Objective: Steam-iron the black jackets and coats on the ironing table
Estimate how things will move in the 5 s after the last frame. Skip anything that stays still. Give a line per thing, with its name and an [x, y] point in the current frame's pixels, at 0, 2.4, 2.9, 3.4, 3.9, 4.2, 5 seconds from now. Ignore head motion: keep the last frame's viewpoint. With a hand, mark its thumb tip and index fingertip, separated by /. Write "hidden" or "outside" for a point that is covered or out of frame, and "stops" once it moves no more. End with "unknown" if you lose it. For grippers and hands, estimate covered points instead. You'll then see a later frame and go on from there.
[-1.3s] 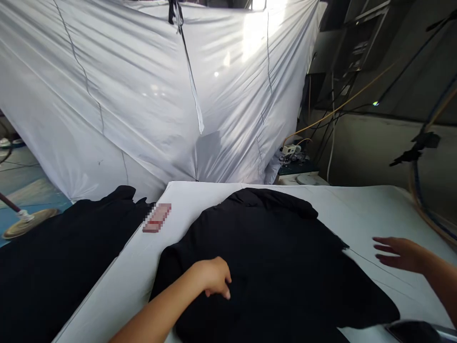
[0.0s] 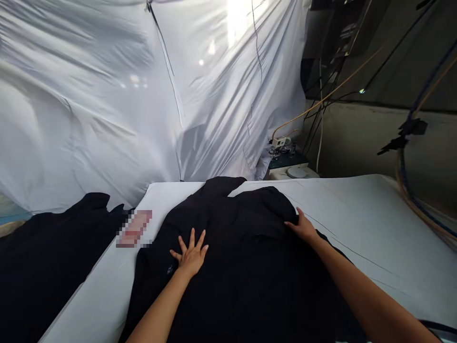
black jacket with shiny lining: [243, 272] [244, 282] [242, 282] [242, 282] [238, 289] [232, 291] [252, 310]
left hand: [205, 245]/[204, 232] [196, 264]/[204, 246] [170, 262]/[173, 256] [152, 281]/[147, 282] [159, 279]/[157, 275] [206, 307]/[205, 278] outside/[227, 296]

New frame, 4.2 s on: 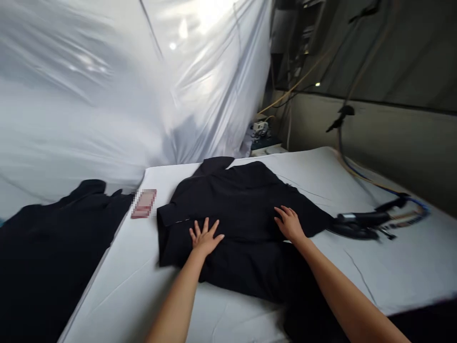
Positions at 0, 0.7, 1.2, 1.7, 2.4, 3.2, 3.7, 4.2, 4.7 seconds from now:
black jacket with shiny lining: [239, 224] [254, 229] [256, 226] [252, 232] [251, 222] [251, 221] [254, 217] [246, 211] [243, 208]
left hand: [223, 235]/[218, 221] [250, 256]/[236, 228] [262, 237]/[250, 223] [249, 251]/[232, 233] [220, 216]/[215, 212] [230, 207]/[219, 203] [225, 196]/[220, 189] unknown
right hand: [278, 217]/[276, 209] [302, 214]/[308, 211] [298, 215]/[296, 209] [273, 227]/[274, 212] unknown

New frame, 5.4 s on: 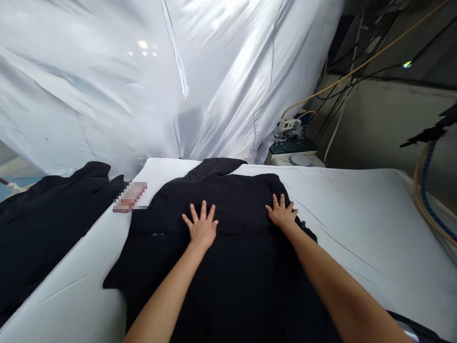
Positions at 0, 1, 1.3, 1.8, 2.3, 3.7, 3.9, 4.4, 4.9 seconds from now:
steam iron with hose: [421, 333] [414, 326] [363, 244] [253, 217] [299, 225] [215, 243] [210, 238] [180, 245] [169, 245]
black jacket with shiny lining: [228, 252] [228, 252] [228, 252] [228, 252] [228, 252] [228, 252] [225, 258] [218, 259] [213, 255]
left hand: [215, 220]/[212, 206] [253, 272]/[236, 235] [200, 242]/[196, 228] [178, 242]/[176, 228] [178, 242]/[176, 227] [156, 292]/[143, 247] [135, 265]/[124, 252] [120, 256]/[119, 263] [102, 281]/[101, 287]
right hand: [265, 204]/[274, 195] [412, 320]/[425, 325] [345, 234]/[362, 241] [235, 223]/[249, 215] [283, 223]/[296, 220] [194, 259]/[209, 241] [182, 246]/[203, 234] [145, 256]/[172, 242] [132, 258]/[161, 242]

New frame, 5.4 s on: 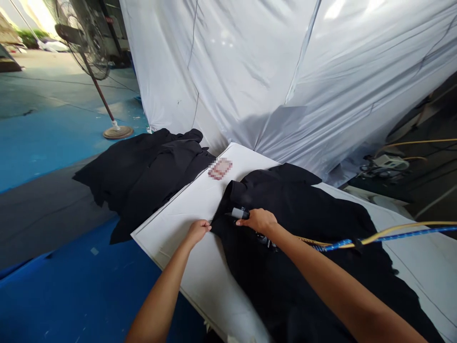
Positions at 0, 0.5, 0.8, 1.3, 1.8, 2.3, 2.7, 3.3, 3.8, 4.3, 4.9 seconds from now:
steam iron with hose: [250, 225] [273, 211] [285, 203] [274, 181] [299, 190] [318, 201] [346, 222] [359, 248] [381, 297] outside [316, 335]
black jacket with shiny lining: [300, 252] [299, 253] [293, 250] [288, 246] [285, 247] [282, 259] [282, 259] [282, 259] [282, 259] [282, 259] [304, 265]
left hand: [211, 227]/[208, 230] [230, 186]/[228, 190] [228, 191]/[227, 193] [227, 192]/[226, 196] [233, 187]/[233, 183] [252, 185]/[250, 175] [265, 195]/[263, 184] [270, 217]/[271, 209] [275, 258]/[265, 234] [275, 268]/[267, 246] [234, 241]/[240, 230]
right hand: [237, 219]/[250, 219] [262, 203]/[271, 206] [272, 191]/[282, 198] [264, 172]/[273, 177] [287, 178]/[297, 184] [308, 187]/[319, 194] [335, 204]/[347, 215] [345, 227]/[358, 239] [364, 284]/[372, 284] outside [307, 328]/[314, 310]

